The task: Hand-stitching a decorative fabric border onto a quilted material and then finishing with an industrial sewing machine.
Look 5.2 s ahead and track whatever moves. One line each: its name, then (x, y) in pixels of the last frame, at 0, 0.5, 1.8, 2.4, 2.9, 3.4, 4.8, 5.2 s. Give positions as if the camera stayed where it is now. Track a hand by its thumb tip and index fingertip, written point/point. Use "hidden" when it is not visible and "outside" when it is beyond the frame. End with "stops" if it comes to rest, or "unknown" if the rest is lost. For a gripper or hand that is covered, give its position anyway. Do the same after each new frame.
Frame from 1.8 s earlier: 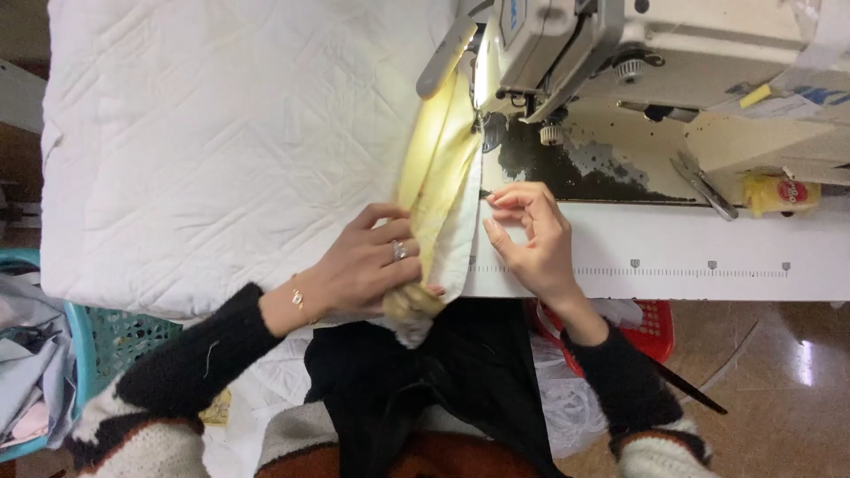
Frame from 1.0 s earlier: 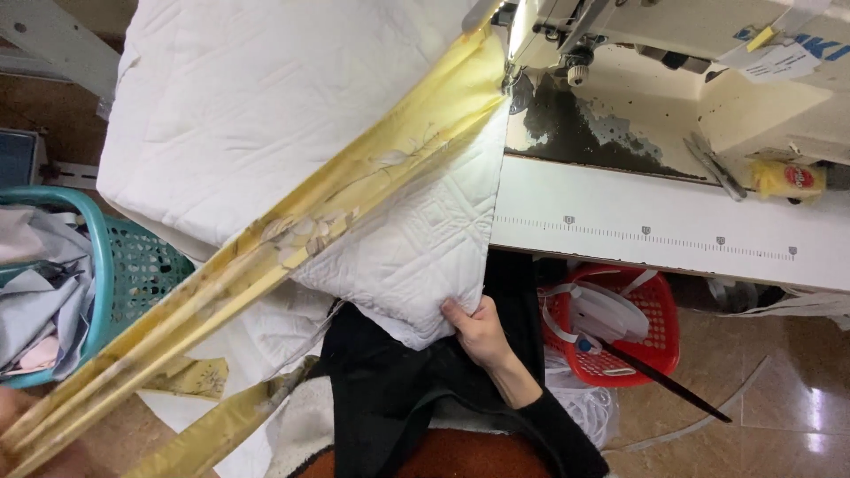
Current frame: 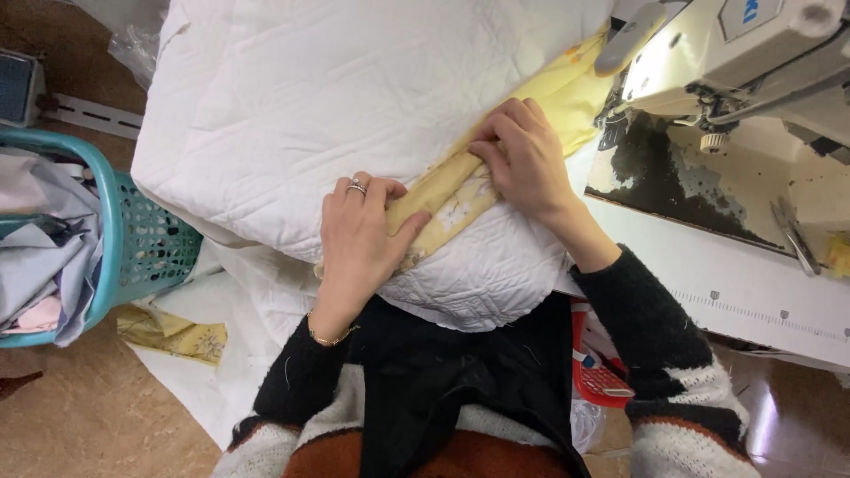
yellow floral fabric strip: (465, 183) (460, 191) (473, 175) (483, 168) (488, 165) (483, 165) stops
left hand: (429, 215)/(398, 196) (429, 216)/(394, 212) (431, 219)/(414, 193) (435, 218)/(415, 232) (418, 211)/(396, 231) (412, 211)/(393, 230) stops
right hand: (469, 140)/(483, 140) (466, 163)/(469, 154) (524, 120)/(526, 128) (550, 129)/(561, 121) (577, 97)/(568, 110) (567, 93)/(561, 101) (528, 105)/(527, 99) (559, 104)/(554, 104)

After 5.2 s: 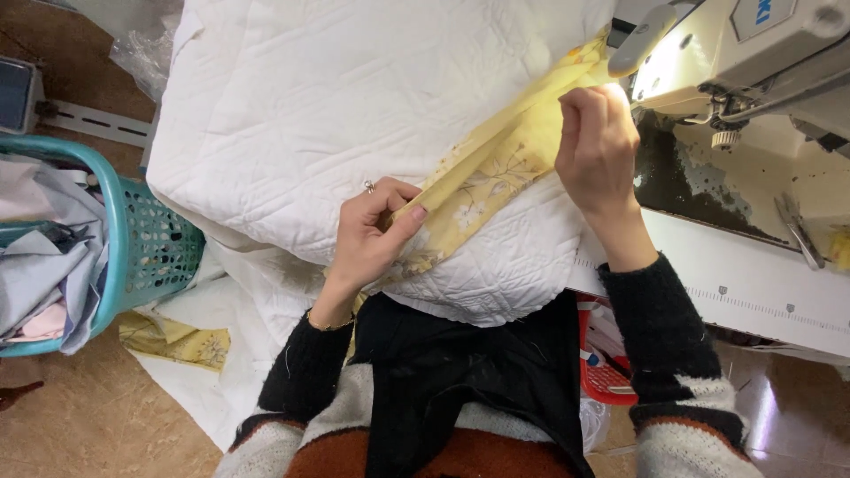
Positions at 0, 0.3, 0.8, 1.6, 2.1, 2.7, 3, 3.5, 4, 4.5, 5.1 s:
yellow floral fabric strip: (494, 162) (495, 161) (493, 162) (496, 150) (497, 153) (489, 160) (488, 158) (482, 170) (482, 174) (481, 179) (457, 206)
left hand: (424, 210)/(409, 229) (426, 211)/(410, 230) (424, 215)/(403, 233) (427, 223)/(409, 241) (425, 225)/(409, 243) (425, 228)/(407, 244) (424, 234)/(406, 249) (398, 258)/(378, 276) (395, 261)/(374, 283) (389, 273)/(363, 293) (348, 306)/(333, 316)
right hand: (571, 103)/(566, 103) (549, 109)/(547, 109) (570, 96)/(561, 100) (449, 178)/(444, 178) (455, 175)/(450, 175) (430, 207)/(428, 205) (439, 195)/(431, 193) (417, 225)/(413, 222) (440, 231)/(436, 228) (459, 238)/(451, 241) (399, 309)/(399, 310)

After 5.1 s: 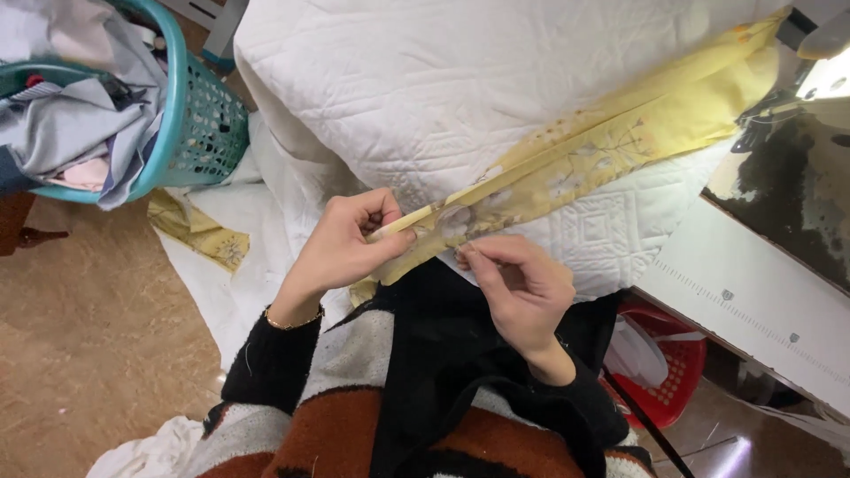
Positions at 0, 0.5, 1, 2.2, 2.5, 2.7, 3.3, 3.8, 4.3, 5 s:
yellow floral fabric strip: (564, 159) (546, 176) (554, 179) (553, 180) (557, 178) (547, 165) (525, 167) (503, 194) (488, 229) (500, 227)
left hand: (411, 234)/(393, 239) (400, 248)/(387, 247) (408, 248)/(408, 264) (385, 279)/(385, 289) (353, 248)/(368, 266) (328, 205)/(345, 195) (281, 215)/(311, 222) (270, 261)/(297, 270) (289, 296)/(318, 307) (319, 309)/(355, 293)
right hand: (471, 251)/(472, 251) (443, 231)/(437, 231) (447, 291)/(454, 302) (456, 240)/(463, 224) (432, 265)/(431, 272) (448, 267)/(450, 268) (493, 214)/(501, 215) (359, 284)/(361, 284) (350, 298)/(333, 289) (390, 288)/(382, 281)

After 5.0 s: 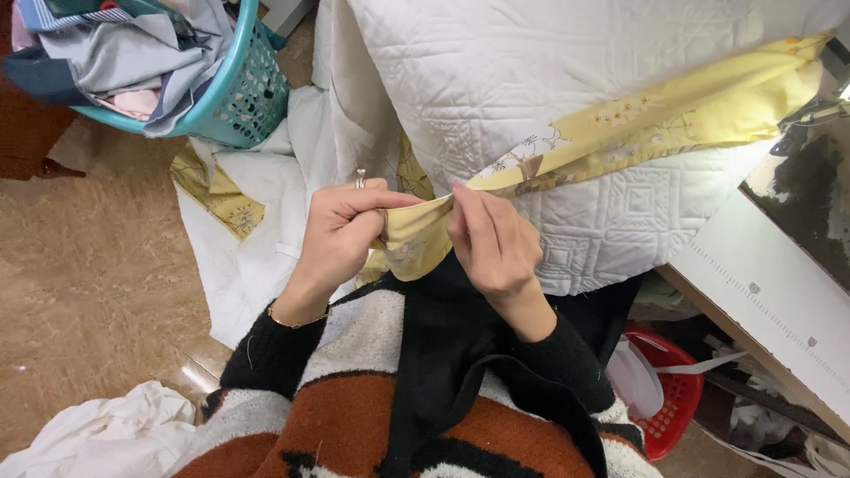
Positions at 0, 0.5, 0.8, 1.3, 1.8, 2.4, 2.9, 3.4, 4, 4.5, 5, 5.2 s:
bunch of loose threads: hidden hidden hidden hidden hidden (534, 239) (519, 229) (504, 220) (544, 286) (458, 241) (503, 223) (471, 219)
left hand: (378, 219)/(419, 204) (372, 223)/(399, 213) (377, 220)/(398, 214) (387, 208)/(407, 199) (405, 208)/(416, 194) (397, 198)/(409, 187) (416, 201)/(421, 186) (421, 194)/(420, 183) (394, 172)/(390, 165) (392, 179)/(391, 173) stops
right hand: (462, 192)/(455, 185) (439, 225)/(435, 222) (402, 221)/(393, 215) (471, 201)/(466, 194) (442, 219)/(435, 212) (516, 210)/(502, 208) (441, 208)/(434, 206) (522, 217)/(509, 221) (597, 282)/(600, 292) (463, 232)/(476, 216) (521, 216)/(512, 229) (482, 214)/(481, 225)

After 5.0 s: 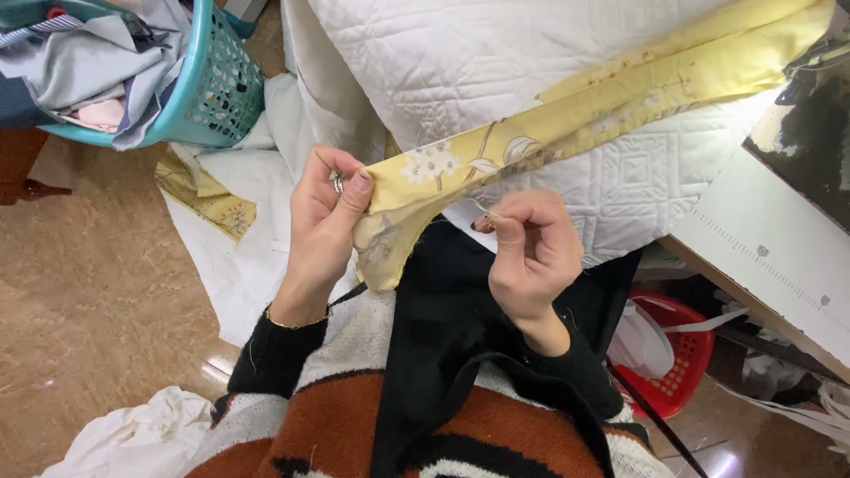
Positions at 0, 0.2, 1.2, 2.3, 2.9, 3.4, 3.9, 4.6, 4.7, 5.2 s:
yellow floral fabric strip: (564, 117) (566, 116) (558, 111) (592, 109) (595, 107) (586, 109) (578, 100) (585, 97) (573, 97) (592, 101)
bunch of loose threads: (485, 215) (450, 214) (785, 378) hidden (573, 185) (555, 189) (726, 230) (704, 224) (701, 223) (688, 219)
left hand: (358, 168)/(356, 166) (361, 172)/(359, 170) (368, 141)/(340, 133) (479, 215)/(455, 216) (468, 216)/(457, 210) (454, 217)/(451, 207) (428, 160)/(461, 136) (418, 84)/(422, 82) (496, 154)/(491, 142) (516, 169)/(506, 188)
right hand: (503, 206)/(496, 220) (461, 207)/(462, 219) (842, 387)/(822, 386) (519, 163)/(517, 170) (582, 173)/(581, 184) (565, 175)/(557, 185) (743, 220)/(737, 239) (604, 120)/(619, 128) (603, 122)/(617, 133) (710, 211)/(702, 227)

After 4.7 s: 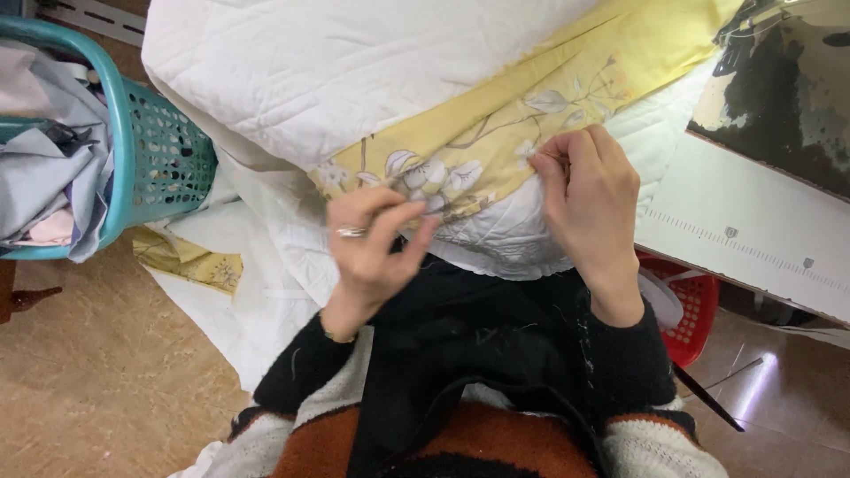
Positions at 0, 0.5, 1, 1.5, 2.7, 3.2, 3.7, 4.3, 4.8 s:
yellow floral fabric strip: (498, 130) (516, 137) (519, 130) (512, 131) (499, 135) (501, 138) (494, 144) (495, 149) (481, 154)
bunch of loose threads: (656, 245) (644, 237) hidden hidden (498, 306) (518, 334) (464, 273) (439, 274) (441, 324)
left hand: (433, 212)/(423, 205) (457, 223)/(452, 244) (463, 241)/(457, 258) (459, 241)/(453, 257) (435, 245)/(434, 265) (420, 245)/(427, 254) (428, 263)/(422, 274) (410, 274)/(406, 285) (385, 261)/(376, 280)
right hand: (535, 150)/(552, 158) (663, 227)/(660, 243) (539, 208)/(550, 204) (537, 249)/(534, 266) (521, 316)/(516, 320) (573, 335)/(574, 339) (436, 264)/(439, 263) (413, 273)/(422, 271) (435, 321)/(436, 331)

